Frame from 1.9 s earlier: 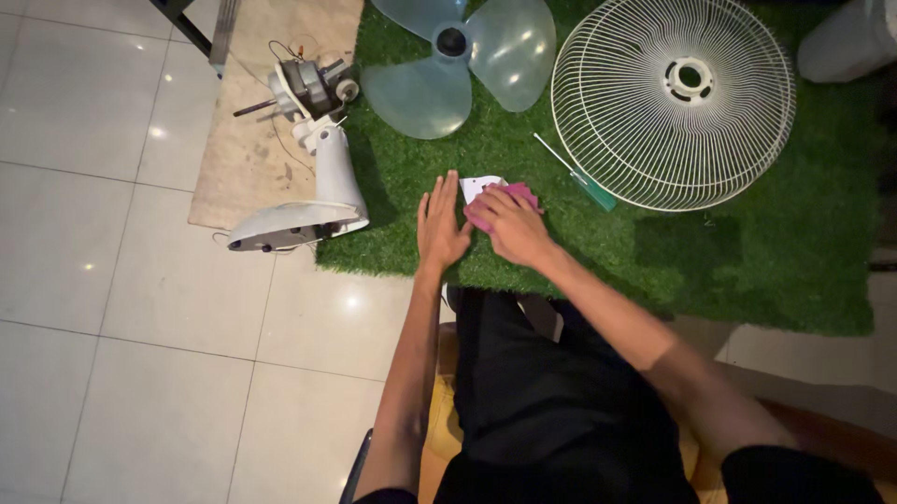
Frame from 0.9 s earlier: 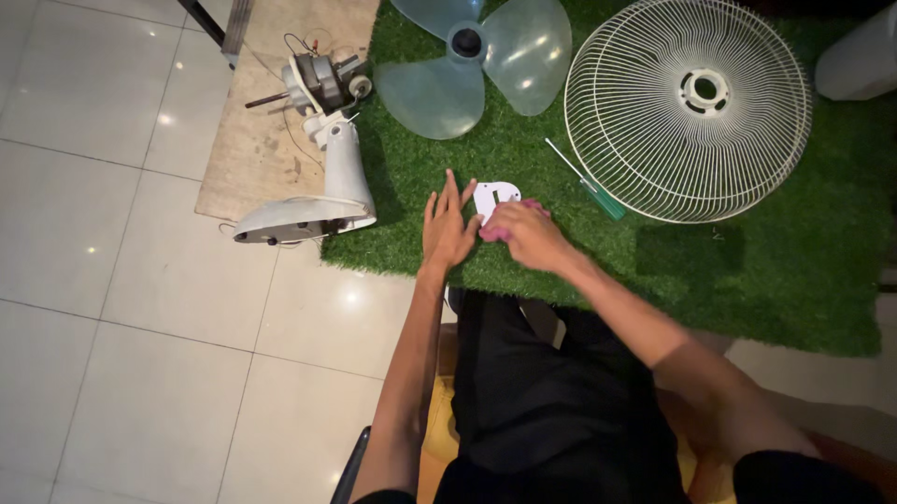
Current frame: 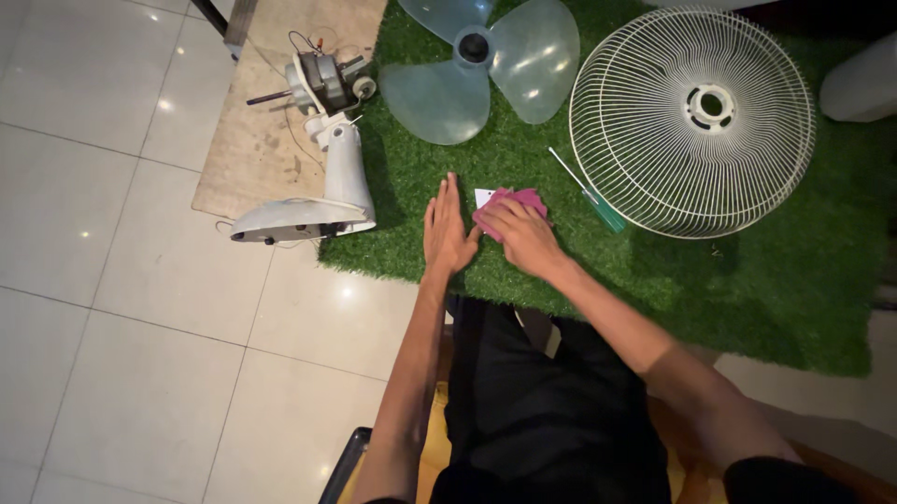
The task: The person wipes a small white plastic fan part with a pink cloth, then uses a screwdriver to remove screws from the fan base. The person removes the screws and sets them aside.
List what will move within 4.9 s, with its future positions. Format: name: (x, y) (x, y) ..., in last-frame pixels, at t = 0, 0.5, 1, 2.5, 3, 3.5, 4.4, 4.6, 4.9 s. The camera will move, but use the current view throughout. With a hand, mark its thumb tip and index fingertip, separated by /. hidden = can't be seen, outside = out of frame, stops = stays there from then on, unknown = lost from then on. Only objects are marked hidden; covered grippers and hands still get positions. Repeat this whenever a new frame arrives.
pink cloth: (512, 210) (512, 190) (549, 215) (529, 225) (518, 215) (511, 200) (519, 228) (521, 222) (530, 190)
small white slotted plastic plate: (489, 202) (490, 217) (504, 210) (505, 206) (498, 197) (498, 214) (503, 207) (500, 211) (501, 216)
left hand: (479, 229)/(447, 174) (484, 227)/(473, 177) (479, 223)/(495, 198) (488, 223)/(483, 190) (480, 229)/(478, 190) (485, 226)/(477, 191) (473, 235)/(496, 204) stops
right hand: (507, 234)/(480, 215) (512, 218)/(481, 197) (554, 244)/(522, 222) (516, 233)/(500, 219) (497, 234)/(487, 200) (517, 209)/(502, 182) (511, 256)/(493, 243) (530, 216)/(516, 216) (512, 208)/(497, 188)

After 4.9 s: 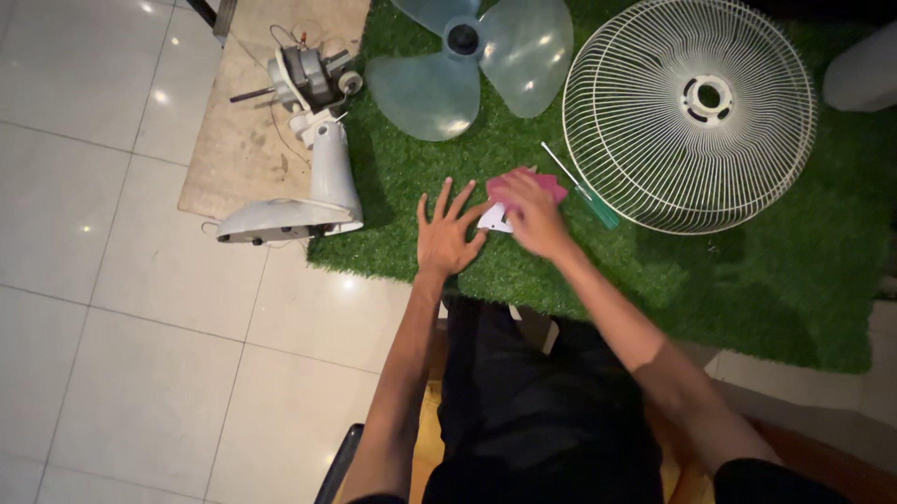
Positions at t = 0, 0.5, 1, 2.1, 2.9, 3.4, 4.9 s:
pink cloth: (527, 189) (522, 241) (514, 216) (519, 232) (532, 233) (542, 227) (524, 193)
small white slotted plastic plate: (498, 216) (506, 208) (500, 207) (508, 204) (502, 208) (494, 201) (494, 197)
left hand: (485, 232)/(492, 201) (488, 230)/(494, 201) (489, 229)/(494, 198) (486, 232)/(490, 202) (490, 227)/(488, 201) (478, 188)/(471, 195) (496, 226)/(467, 186)
right hand: (509, 207)/(493, 188) (505, 265)/(492, 252) (528, 233)/(518, 198) (511, 250)/(501, 224) (530, 244)/(542, 219) (547, 232)/(542, 214) (536, 203)/(513, 187)

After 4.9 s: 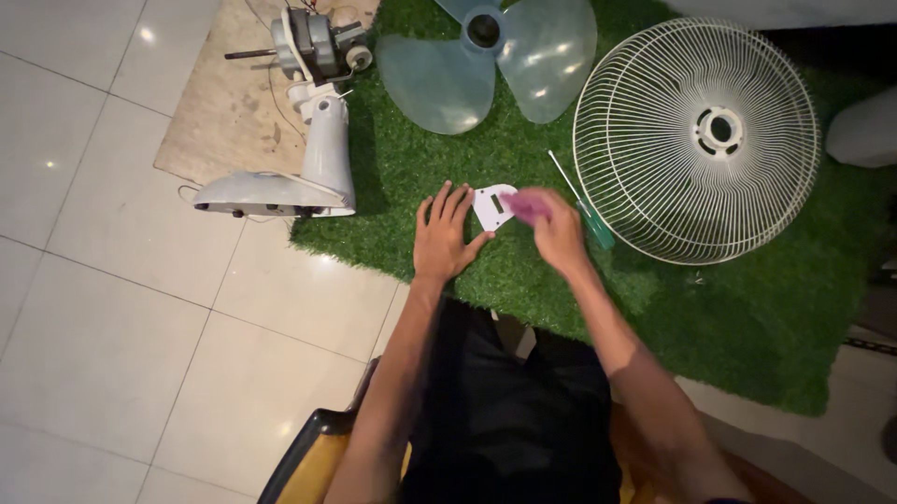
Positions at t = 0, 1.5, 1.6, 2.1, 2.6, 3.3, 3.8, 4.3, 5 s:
pink cloth: (527, 206) (507, 195) (500, 190) (522, 226) (530, 214) (520, 204) (526, 186) (496, 213) (514, 202)
small white slotted plastic plate: (495, 206) (493, 207) (493, 208) (502, 200) (501, 202) (498, 201) (498, 201) (505, 191) (507, 185)
left hand: (493, 236)/(469, 190) (498, 235)/(445, 174) (497, 236)/(445, 174) (488, 234)/(473, 176) (497, 233)/(481, 188) (495, 232)/(478, 188) (499, 233)/(462, 170) (492, 232)/(470, 175) (488, 221)/(457, 168)
right hand: (537, 217)/(516, 198) (522, 203)/(493, 181) (518, 202)/(491, 171) (530, 249)/(496, 223) (531, 230)/(519, 196) (519, 218)/(516, 191) (526, 193)/(522, 170) (494, 226)/(478, 205) (486, 225)/(483, 191)

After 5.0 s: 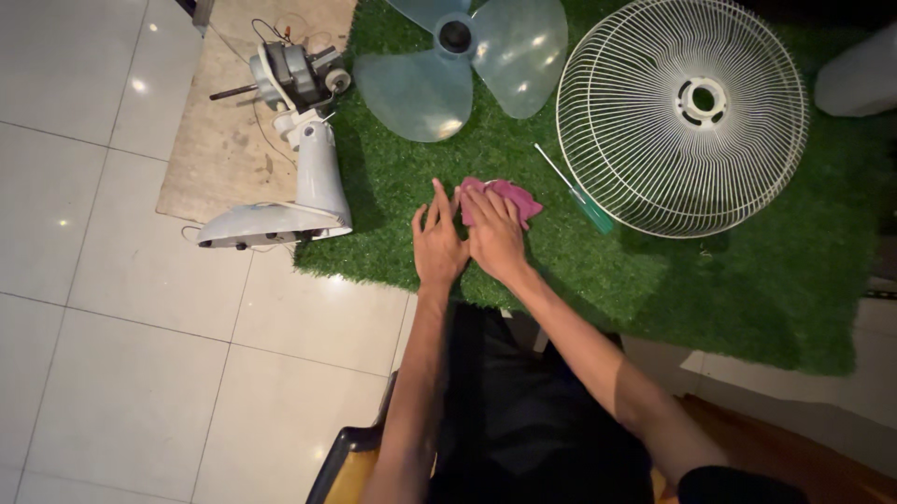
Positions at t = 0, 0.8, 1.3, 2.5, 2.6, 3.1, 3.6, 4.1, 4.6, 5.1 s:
pink cloth: (499, 202) (494, 199) (511, 234) (516, 218) (514, 226) (536, 196) (500, 199) (497, 197) (519, 232) (566, 235)
small white slotted plastic plate: (489, 186) (492, 197) (493, 204) (486, 204) (492, 203) (492, 208) (488, 212) (484, 215) (496, 205) (496, 203)
left hand: (478, 224)/(437, 178) (484, 236)/(439, 181) (465, 227)/(469, 194) (488, 235)/(469, 188) (485, 242)/(469, 188) (487, 240)/(456, 181) (474, 238)/(466, 194) (490, 231)/(471, 182) (485, 239)/(470, 185) (486, 225)/(470, 184)
right hand: (476, 228)/(468, 196) (481, 229)/(465, 193) (495, 263)/(478, 240) (512, 245)/(491, 219) (509, 251)/(490, 229) (551, 200)/(540, 182) (475, 207)/(467, 195) (501, 219)/(480, 201) (513, 248)/(497, 240) (591, 222)/(578, 208)

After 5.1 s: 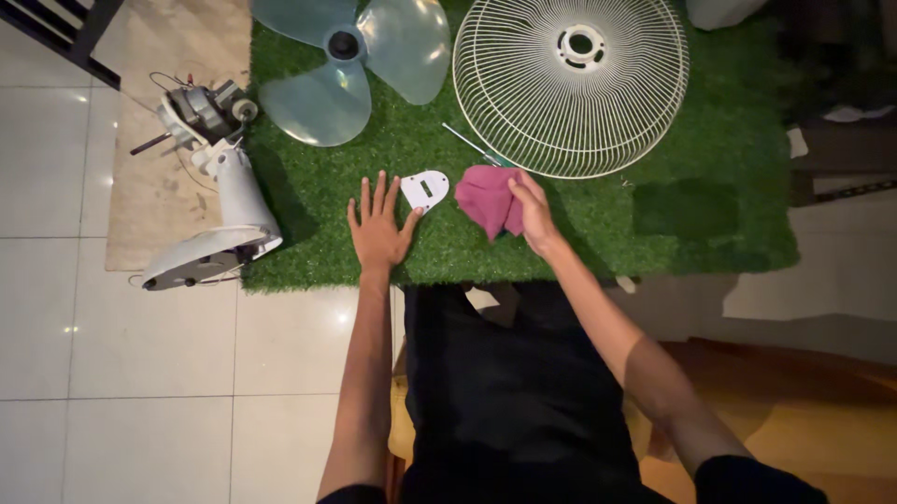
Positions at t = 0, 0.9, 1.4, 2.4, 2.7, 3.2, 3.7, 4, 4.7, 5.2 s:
pink cloth: (491, 199) (516, 226) stops
small white slotted plastic plate: (425, 189) (427, 194) (466, 184) (540, 197) (542, 201) (542, 196) (544, 191) (551, 190) (571, 200) (574, 199)
small metal screws: (625, 182) (625, 182) (636, 197) hidden hidden hidden (561, 174) (564, 176) (585, 188) (589, 187)
left hand: (421, 211)/(396, 178) (430, 224)/(393, 181) (458, 191)/(450, 182) (533, 205)/(526, 197) (535, 209)/(532, 198) (538, 204)/(535, 194) (539, 199)/(538, 187) (542, 199)/(541, 185) (560, 210)/(560, 198) (563, 208)/(562, 195)
right hand: (512, 181)/(499, 172) (552, 207)/(544, 203) (640, 197)/(642, 189) (640, 198)/(636, 187) (602, 187)/(599, 179) (560, 188)/(558, 176) (569, 181)/(565, 164) (600, 171)/(590, 155) (584, 172)/(577, 170) (661, 153)/(666, 141)

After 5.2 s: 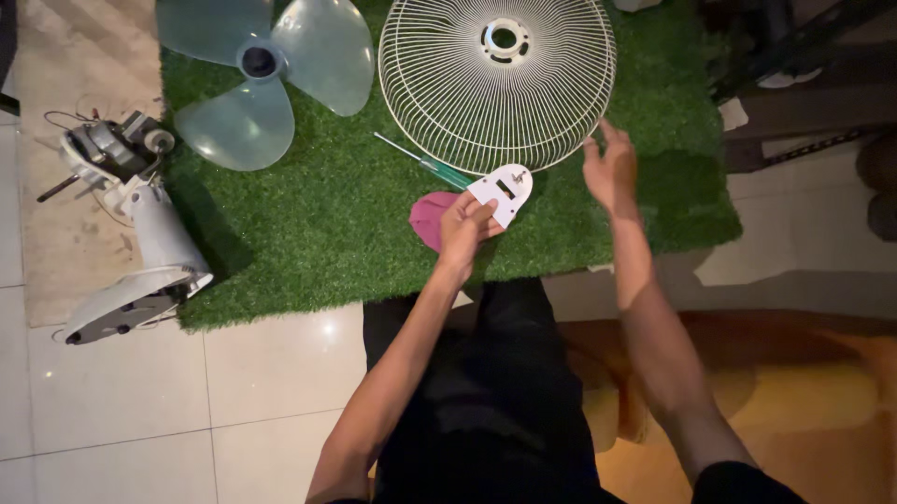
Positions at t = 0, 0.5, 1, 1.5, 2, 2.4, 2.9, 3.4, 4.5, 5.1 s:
small white slotted plastic plate: (502, 192) (540, 171) (579, 160) (623, 121) (647, 67) (636, 69) (637, 69) (637, 73) (631, 57) (640, 57)
small metal screws: (519, 178) (554, 158) (595, 147) (636, 111) (658, 62) hidden hidden hidden hidden hidden
left hand: (492, 202)/(492, 188) (530, 183)/(529, 173) (569, 172)/(568, 162) (587, 158)/(591, 148) (596, 151)/(600, 147) (596, 148)/(601, 143) (594, 146)/(602, 143) (609, 135)/(616, 129) (601, 87)/(610, 67) (602, 91)/(606, 70)
right hand: (586, 136)/(591, 123) (574, 179)/(560, 178) (601, 170)/(592, 169) (644, 133)/(635, 133) (666, 74)/(655, 81) (654, 69)/(648, 77) (654, 69)/(658, 74) (663, 64)/(669, 51) (624, 50)/(632, 40) (653, 48)/(656, 42)

